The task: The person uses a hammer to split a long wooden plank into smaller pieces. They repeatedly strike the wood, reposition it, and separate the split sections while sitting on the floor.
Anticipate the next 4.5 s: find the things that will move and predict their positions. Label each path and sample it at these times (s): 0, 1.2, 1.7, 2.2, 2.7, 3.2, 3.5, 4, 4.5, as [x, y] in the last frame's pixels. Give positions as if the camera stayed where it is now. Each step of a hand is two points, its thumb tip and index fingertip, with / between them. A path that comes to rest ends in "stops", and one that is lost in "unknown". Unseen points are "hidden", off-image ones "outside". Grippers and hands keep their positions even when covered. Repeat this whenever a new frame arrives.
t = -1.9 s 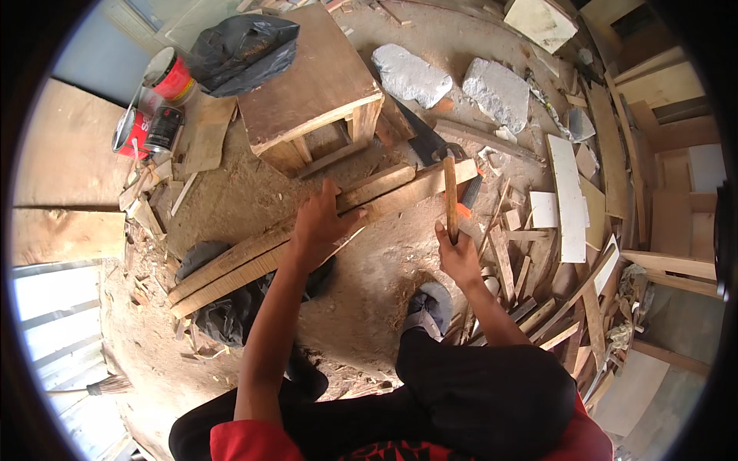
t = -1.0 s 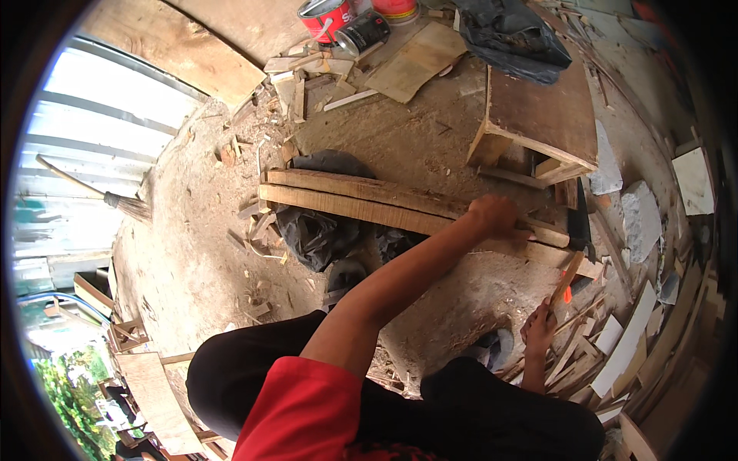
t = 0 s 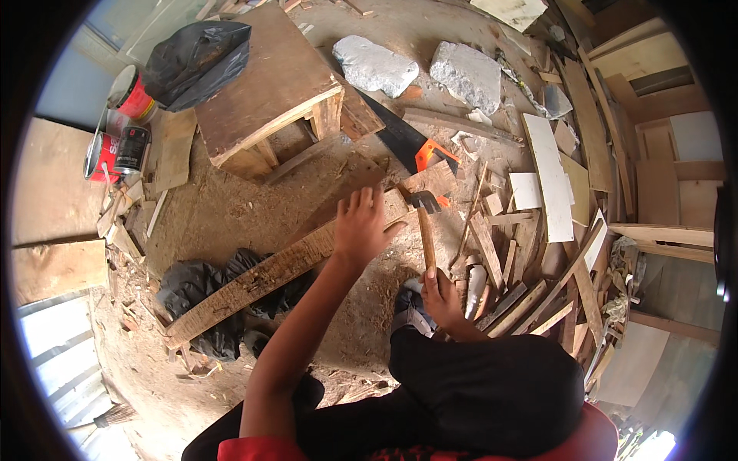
claw hammer with wooden handle: [427, 236] [428, 216] [413, 240] [415, 246] [417, 252] stops
long split wooden plank: [306, 254] [287, 235] [294, 229] [271, 248] [228, 280] [204, 271] [153, 250] hidden hidden
left hand: [393, 225]/[374, 194] [368, 196]/[348, 167] [308, 240]/[283, 207] [263, 261]/[253, 252] [219, 324]/[231, 312] [192, 303]/[211, 246] [157, 277]/[188, 228] unknown
right hand: [430, 272]/[423, 285] [432, 248]/[429, 266] [414, 263]/[427, 239] [303, 248]/[290, 198] [295, 252]/[294, 204] [319, 256]/[319, 207] [308, 240]/[304, 174] unknown

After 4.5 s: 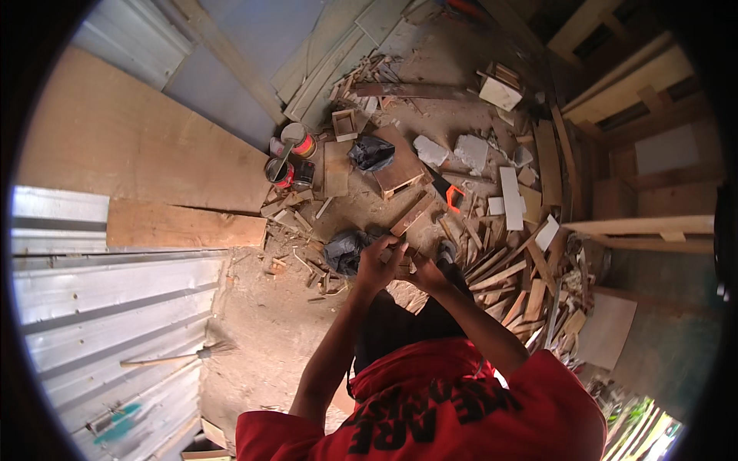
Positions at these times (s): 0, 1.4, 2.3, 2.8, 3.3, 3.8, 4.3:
claw hammer with wooden handle: [448, 232] [448, 232] [448, 232] [448, 232] [448, 232] [449, 225] [417, 219]
long split wooden plank: [394, 256] [342, 263] [354, 247] [398, 219] [362, 240] [418, 199] [387, 194]
left hand: [402, 246]/[397, 242] [331, 233]/[325, 241] [323, 224]/[320, 229] [359, 194]/[360, 203] [333, 167]/[328, 171] [398, 180]/[397, 189] [378, 173]/[387, 181]
right hand: [394, 277]/[398, 245] [351, 272]/[355, 264] [441, 276]/[450, 271] [434, 256]/[439, 256] [441, 237]/[445, 232] [445, 235]/[443, 231] [413, 232]/[417, 229]

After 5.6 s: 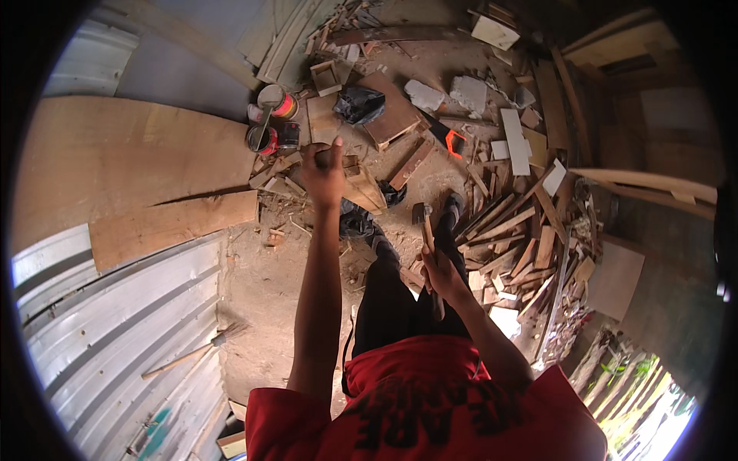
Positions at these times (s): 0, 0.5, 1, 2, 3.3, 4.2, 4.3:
claw hammer with wooden handle: [429, 242] [481, 277] [446, 243] hidden [566, 230] [620, 290] [618, 292]
long split wooden plank: [356, 184] [335, 195] [318, 253] [565, 205] [429, 258] [531, 401] [528, 406]
left hand: [336, 141]/[328, 149] [278, 161]/[279, 172] [172, 316]/[164, 289] [176, 250]/[178, 225] [375, 323]/[365, 127] unknown
right hand: [424, 250]/[426, 261] [469, 277]/[467, 287] [434, 229]/[421, 247] [602, 224]/[602, 153] [489, 285]/[495, 215] [516, 349]/[553, 283] [518, 349]/[554, 285]

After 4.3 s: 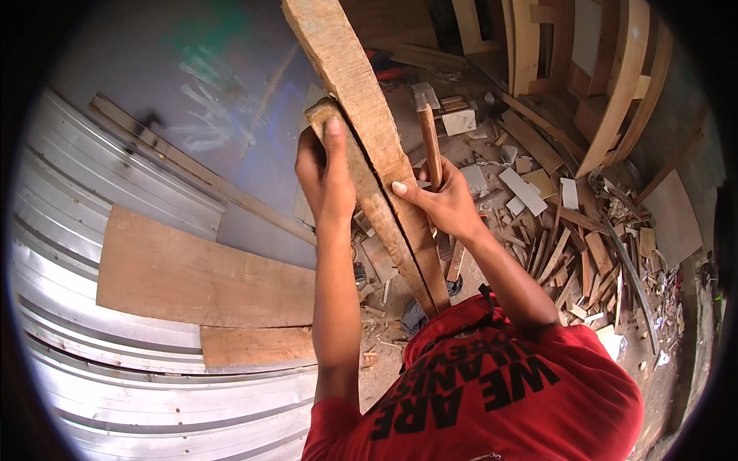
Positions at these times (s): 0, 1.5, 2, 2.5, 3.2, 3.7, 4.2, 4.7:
claw hammer with wooden handle: [432, 156] [426, 201] [444, 208] [438, 217] [414, 215] [393, 223] [436, 226] [516, 264]
long split wooden plank: [378, 179] [352, 183] [347, 170] [325, 181] [285, 240] [282, 244] [348, 236] [416, 248]
left hand: [327, 118]/[335, 115] [253, 85]/[261, 94] [257, 96]/[268, 95] [226, 129]/[240, 119] [175, 259]/[150, 234] [169, 265]/[144, 238] [286, 255]/[309, 206] [375, 247]/[375, 239]
right hand: [394, 187]/[424, 179] [406, 223]/[419, 216] [417, 230]/[432, 214] [409, 245]/[434, 219] [400, 268]/[423, 219] [390, 268]/[405, 223] [442, 257]/[447, 231] [512, 273]/[516, 274]

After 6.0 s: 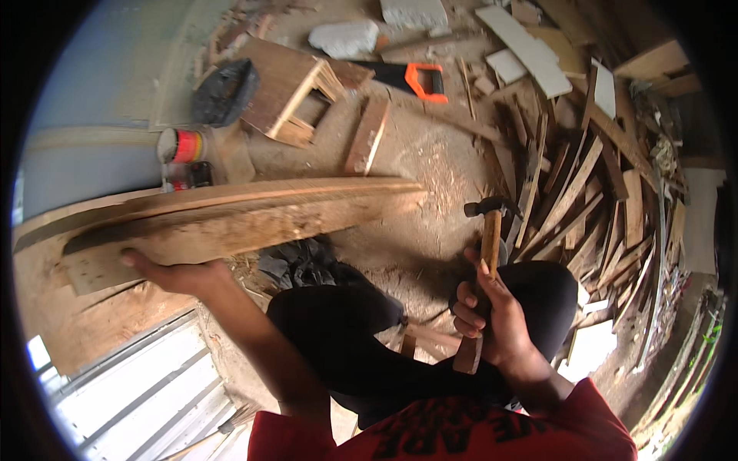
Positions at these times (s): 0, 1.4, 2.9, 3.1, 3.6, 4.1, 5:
claw hammer with wooden handle: [488, 259] [424, 242] [408, 219] [420, 226] [432, 241] [434, 235] [433, 223]
long split wooden plank: [248, 221] [338, 159] [330, 165] [345, 184] [354, 179] [372, 193] [379, 186]
left hand: [124, 261]/[125, 226] [335, 95]/[246, 40] [234, 54]/[216, 49] [259, 65]/[232, 47] [286, 28]/[256, 13] [366, 50]/[268, 36] [361, 58]/[268, 28]
right hand: [486, 267]/[466, 256] [421, 269]/[435, 258] [396, 234]/[412, 231] [405, 218]/[412, 215] [420, 231]/[420, 235] [423, 227]/[430, 222] [425, 239]/[429, 251]

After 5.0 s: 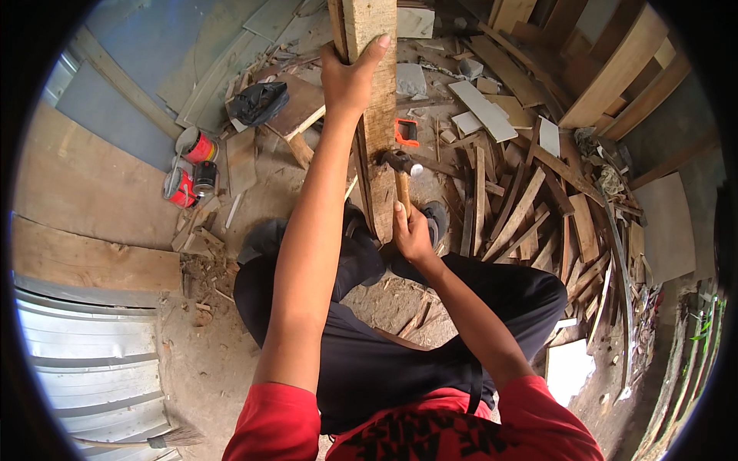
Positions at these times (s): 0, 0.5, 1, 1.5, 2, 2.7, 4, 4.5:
claw hammer with wooden handle: [402, 194] [496, 151] [407, 205] [426, 181] [434, 187] [406, 230] [412, 193] [449, 155]
long split wooden plank: [376, 115] [366, 120] [353, 106] [371, 92] [396, 94] [341, 102] [341, 108] [365, 113]
left hand: [386, 42]/[347, 39] [372, 36]/[337, 38] [352, 33]/[316, 48] [344, 36]/[333, 38] [373, 38]/[377, 49] [296, 33]/[323, 40] [294, 35]/[310, 38] [314, 35]/[350, 44]
right hand: [396, 204]/[399, 222] [453, 176]/[434, 176] [407, 221]/[405, 233] [423, 207]/[417, 215] [435, 214]/[432, 222] [411, 248]/[419, 257] [410, 213]/[413, 227] [434, 188]/[430, 197]

